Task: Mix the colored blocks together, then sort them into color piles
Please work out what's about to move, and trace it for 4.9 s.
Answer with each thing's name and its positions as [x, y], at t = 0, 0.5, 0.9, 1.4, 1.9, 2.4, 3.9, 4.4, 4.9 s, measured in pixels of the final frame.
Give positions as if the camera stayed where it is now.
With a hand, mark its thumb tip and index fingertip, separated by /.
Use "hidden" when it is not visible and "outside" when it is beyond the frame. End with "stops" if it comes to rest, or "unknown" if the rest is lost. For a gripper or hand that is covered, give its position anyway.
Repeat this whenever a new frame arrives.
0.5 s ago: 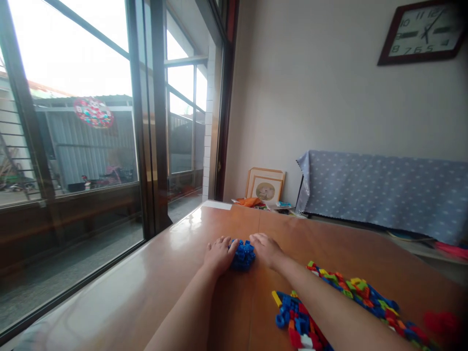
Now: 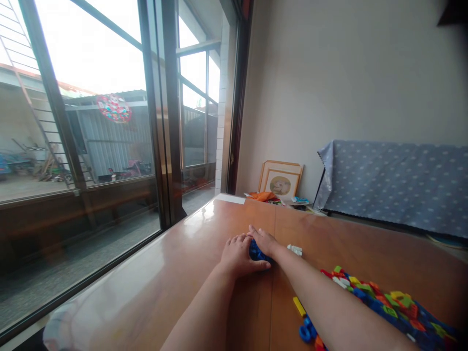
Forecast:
pile of blue blocks: [257, 253] [261, 261] [261, 269] [264, 271] stops
left hand: [268, 267]/[255, 238] [275, 280]/[260, 245] [278, 295]/[259, 247] [276, 289]/[257, 240] [254, 247]/[245, 233] [248, 242]/[243, 232] [344, 283]/[334, 268] outside/[391, 308] outside/[398, 331]
right hand: [249, 227]/[247, 237] [254, 236]/[252, 246] [256, 242]/[255, 250] [259, 240]/[256, 237] [267, 235]/[262, 234] [272, 231]/[265, 234] outside outside/[436, 338] outside/[414, 327]

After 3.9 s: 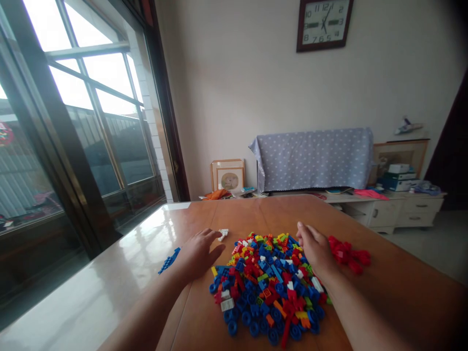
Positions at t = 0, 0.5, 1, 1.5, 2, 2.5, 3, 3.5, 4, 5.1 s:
pile of mixed colored blocks: [268, 286] [268, 286] [268, 286] [268, 286] [268, 286] [268, 286] [268, 286] [268, 286] [268, 286] [282, 273]
left hand: [223, 245]/[224, 237] [265, 290]/[258, 249] [259, 280]/[260, 261] [251, 266]/[258, 261] [253, 260]/[262, 252] [232, 241]/[235, 236] [207, 255]/[213, 256] [223, 259]/[226, 265] [215, 238]/[217, 238] [211, 236]/[214, 239]
right hand: [301, 225]/[300, 238] [273, 260]/[271, 255] [279, 263]/[270, 254] [283, 252]/[275, 244] [285, 239]/[281, 238] [284, 240]/[282, 245] [278, 246]/[277, 251] [279, 245]/[276, 250] [272, 251]/[270, 257] [214, 295]/[215, 288]

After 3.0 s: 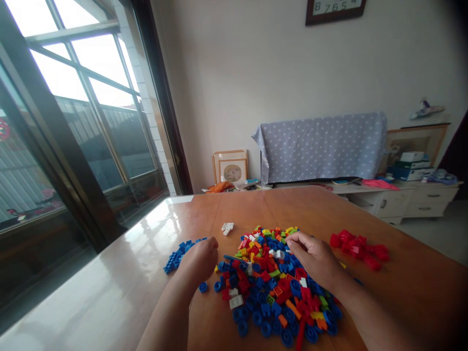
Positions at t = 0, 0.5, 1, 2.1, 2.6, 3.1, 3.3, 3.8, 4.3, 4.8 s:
pile of mixed colored blocks: [278, 283] [278, 283] [278, 283] [291, 270] [289, 285] stops
left hand: [213, 251]/[219, 252] [230, 255]/[233, 261] [221, 234]/[223, 234] [216, 232]/[220, 234] [228, 263]/[236, 253] [228, 261]/[235, 257] [230, 256]/[235, 256] [257, 258]/[265, 254] [241, 240]/[240, 234] [242, 242]/[244, 238]
right hand: [290, 242]/[288, 248] [290, 242]/[287, 246] [283, 248]/[281, 254] [222, 293]/[222, 285] [250, 266]/[246, 265] [276, 252]/[271, 247] [278, 249]/[274, 245] [271, 256]/[264, 250] [294, 243]/[290, 246] [302, 237]/[297, 239]

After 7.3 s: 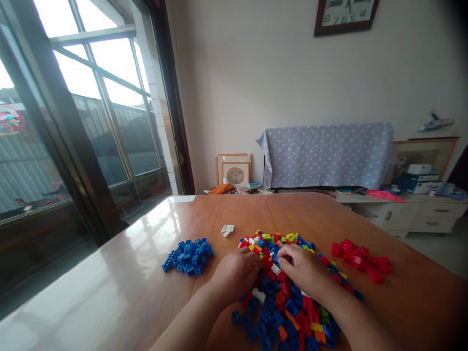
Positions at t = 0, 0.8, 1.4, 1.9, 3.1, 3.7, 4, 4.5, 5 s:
small blue block: hidden hidden [267, 256] [199, 241] hidden hidden hidden hidden hidden
small blue block: hidden hidden hidden hidden [287, 264] [283, 259] [273, 257] [269, 257] [255, 255]
left hand: [258, 268]/[263, 271] [261, 266]/[267, 262] [261, 273]/[265, 264] [205, 238]/[203, 237] [243, 253]/[245, 252] [249, 255]/[254, 252] [269, 273]/[271, 253] [266, 271]/[270, 260] [255, 261]/[261, 252]
right hand: [283, 261]/[282, 266] [283, 252]/[283, 258] [274, 259]/[272, 265] [286, 248]/[284, 254] [292, 271]/[288, 265] [285, 262]/[285, 259] [278, 257]/[278, 261] [275, 257]/[275, 259] [275, 260]/[275, 259]

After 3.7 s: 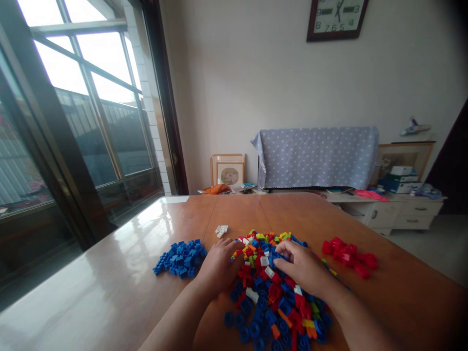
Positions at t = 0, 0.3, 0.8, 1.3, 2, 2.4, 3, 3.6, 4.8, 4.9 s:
small blue block: [276, 257] [266, 256] [263, 256] [248, 254] hidden hidden hidden hidden hidden hidden
small blue block: hidden hidden hidden [266, 254] [275, 247] [280, 241] [263, 257] [259, 259] [204, 238] [197, 243]
left hand: [242, 255]/[248, 251] [263, 272]/[264, 252] [259, 270]/[263, 260] [249, 261]/[254, 251] [191, 246]/[193, 239] [230, 246]/[232, 238] [266, 275]/[267, 253] [262, 272]/[263, 259] [204, 244]/[208, 238] [197, 246]/[200, 241]
right hand: [278, 261]/[278, 258] [271, 256]/[271, 260] [269, 256]/[268, 258] [268, 259]/[269, 258] [276, 251]/[277, 250] [283, 244]/[282, 244] [267, 257]/[262, 261] [275, 248]/[271, 247] stops

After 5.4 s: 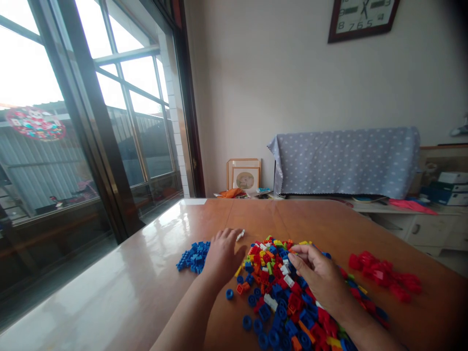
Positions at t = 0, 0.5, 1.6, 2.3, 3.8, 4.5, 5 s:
small red block: hidden hidden hidden hidden [283, 266] [319, 238] [385, 239]
left hand: [243, 248]/[243, 234] [281, 276]/[283, 269] [211, 238]/[206, 232] [264, 281]/[270, 258] [280, 264]/[279, 279] [277, 263]/[275, 274] [272, 264]/[270, 269]
right hand: [292, 256]/[291, 252] [282, 268]/[280, 256] [315, 244]/[312, 243] [286, 278]/[279, 263] [290, 274]/[277, 258] [317, 242]/[317, 235] [388, 238]/[392, 234]

